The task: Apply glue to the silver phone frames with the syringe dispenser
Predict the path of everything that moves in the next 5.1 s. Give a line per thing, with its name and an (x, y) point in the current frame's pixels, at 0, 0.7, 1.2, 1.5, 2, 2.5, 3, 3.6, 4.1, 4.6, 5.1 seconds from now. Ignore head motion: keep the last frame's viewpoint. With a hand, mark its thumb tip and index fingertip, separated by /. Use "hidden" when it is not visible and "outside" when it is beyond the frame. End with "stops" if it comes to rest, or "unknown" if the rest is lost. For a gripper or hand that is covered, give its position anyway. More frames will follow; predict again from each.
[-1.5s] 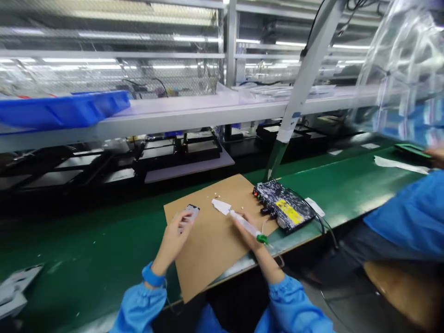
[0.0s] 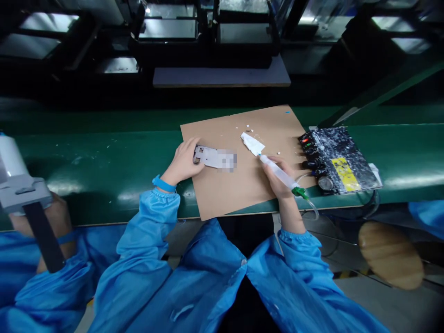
glue syringe with green cap: (281, 175) (282, 175) (265, 175) (263, 175) (262, 175) (262, 175) (264, 175) stops
silver phone frame: (215, 158) (229, 176) (232, 183) stops
left hand: (203, 163)/(203, 138) (226, 175)/(222, 145) (230, 177)/(228, 151) stops
right hand: (264, 163)/(268, 158) (264, 163)/(268, 159) (241, 168)/(245, 168) (239, 168)/(243, 168) (238, 169)/(242, 168) (240, 167)/(244, 167) (241, 167)/(245, 167) stops

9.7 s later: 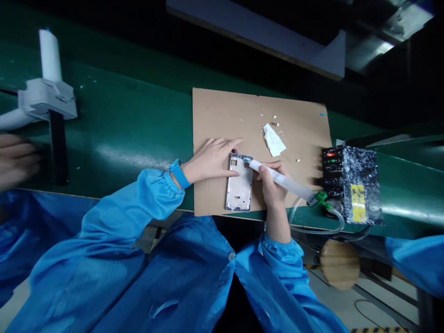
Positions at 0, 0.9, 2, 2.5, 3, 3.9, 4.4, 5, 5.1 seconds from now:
glue syringe with green cap: (286, 182) (285, 182) (282, 181) (289, 184) (296, 184) (281, 177) (278, 176) (294, 180) (295, 180)
silver phone frame: (239, 183) (239, 183) (240, 185) (250, 189) (237, 159) (219, 53) stops
left hand: (238, 173)/(245, 142) (238, 173)/(244, 143) (238, 173)/(245, 142) (235, 168)/(241, 136) (210, 149)/(193, 114) (250, 119)/(252, 106) (261, 142)/(265, 137) (267, 145)/(269, 145) (268, 146)/(269, 146)
right hand: (260, 164)/(263, 169) (260, 165)/(264, 170) (258, 164)/(260, 169) (273, 164)/(269, 168) (292, 164)/(285, 160) (276, 163)/(277, 155) (268, 160)/(272, 153) (280, 160)/(281, 157) (282, 161)/(282, 159)

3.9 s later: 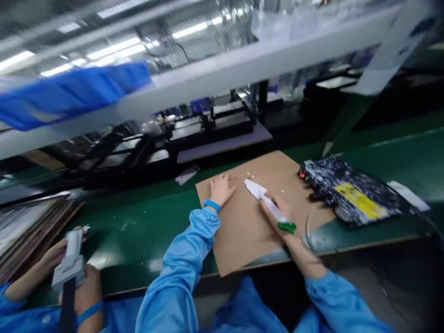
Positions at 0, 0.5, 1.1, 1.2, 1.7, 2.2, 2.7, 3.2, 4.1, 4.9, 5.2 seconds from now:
glue syringe with green cap: (275, 212) (272, 212) (279, 209) (279, 208) (296, 208) (292, 209) (284, 210) (285, 210) (262, 232) (248, 259) (270, 256)
white wiping paper scrap: (255, 189) (255, 189) (257, 191) (256, 191) (249, 189) (249, 199) stops
left hand: (232, 185)/(229, 178) (247, 194)/(249, 190) (251, 194)/(253, 193) (252, 194)/(254, 194) (248, 191)/(251, 192) (236, 194)/(237, 197) (218, 194)/(215, 199) (203, 191)/(204, 190) (205, 188)/(200, 186) (202, 193)/(197, 190) (208, 194)/(203, 191)
right hand: (260, 203)/(261, 197) (255, 204)/(258, 197) (258, 200)/(264, 197) (259, 199)/(265, 198) (274, 200)/(280, 203) (271, 198)/(277, 201) (263, 200)/(270, 200) (262, 200)/(269, 199) (242, 221)/(245, 219) (229, 249)/(230, 244) (247, 242)/(248, 238)

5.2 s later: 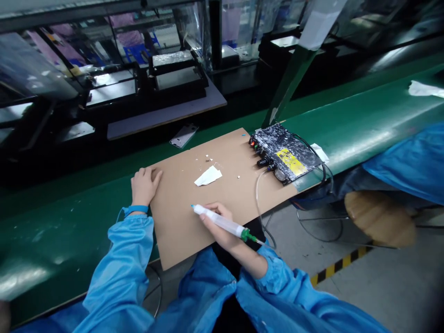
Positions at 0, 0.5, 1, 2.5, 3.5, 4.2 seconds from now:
glue syringe with green cap: (221, 222) (254, 193) (238, 194) (237, 196) (241, 193) (236, 195)
left hand: (159, 173)/(153, 170) (159, 169)/(153, 165) (159, 168)/(157, 165) (206, 186)/(205, 186) (183, 174)/(192, 178) (193, 179)/(189, 180)
right hand: (200, 217)/(202, 211) (235, 185)/(239, 179) (219, 188)/(224, 182) (217, 192)/(223, 189) (221, 189)/(226, 186) (217, 190)/(222, 187)

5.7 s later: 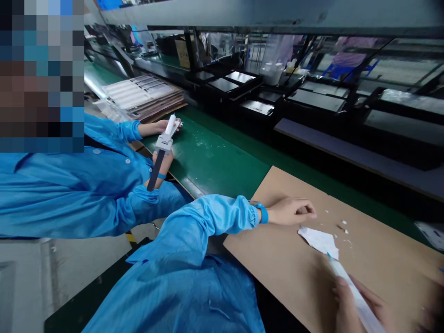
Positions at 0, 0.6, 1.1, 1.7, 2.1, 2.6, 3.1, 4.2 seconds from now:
glue syringe with green cap: (361, 305) (362, 306) (362, 308) (368, 325) (363, 319) (364, 320) outside (365, 320)
silver phone frame: hidden hidden hidden (186, 140) (186, 140) (255, 147) (287, 197) (280, 235)
left hand: (319, 218)/(312, 216) (315, 219)/(314, 217) (315, 220)/(314, 218) (309, 223)/(310, 223) (300, 222)/(306, 223) (255, 155)/(246, 139) (267, 196)/(276, 176) (283, 228)/(282, 213)
right hand: (339, 273)/(349, 277) (340, 273)/(349, 276) (339, 274)/(347, 274) (342, 278)/(344, 279) (338, 275)/(342, 276) (338, 276)/(343, 277) (349, 283)/(352, 284) (342, 274)/(345, 276)

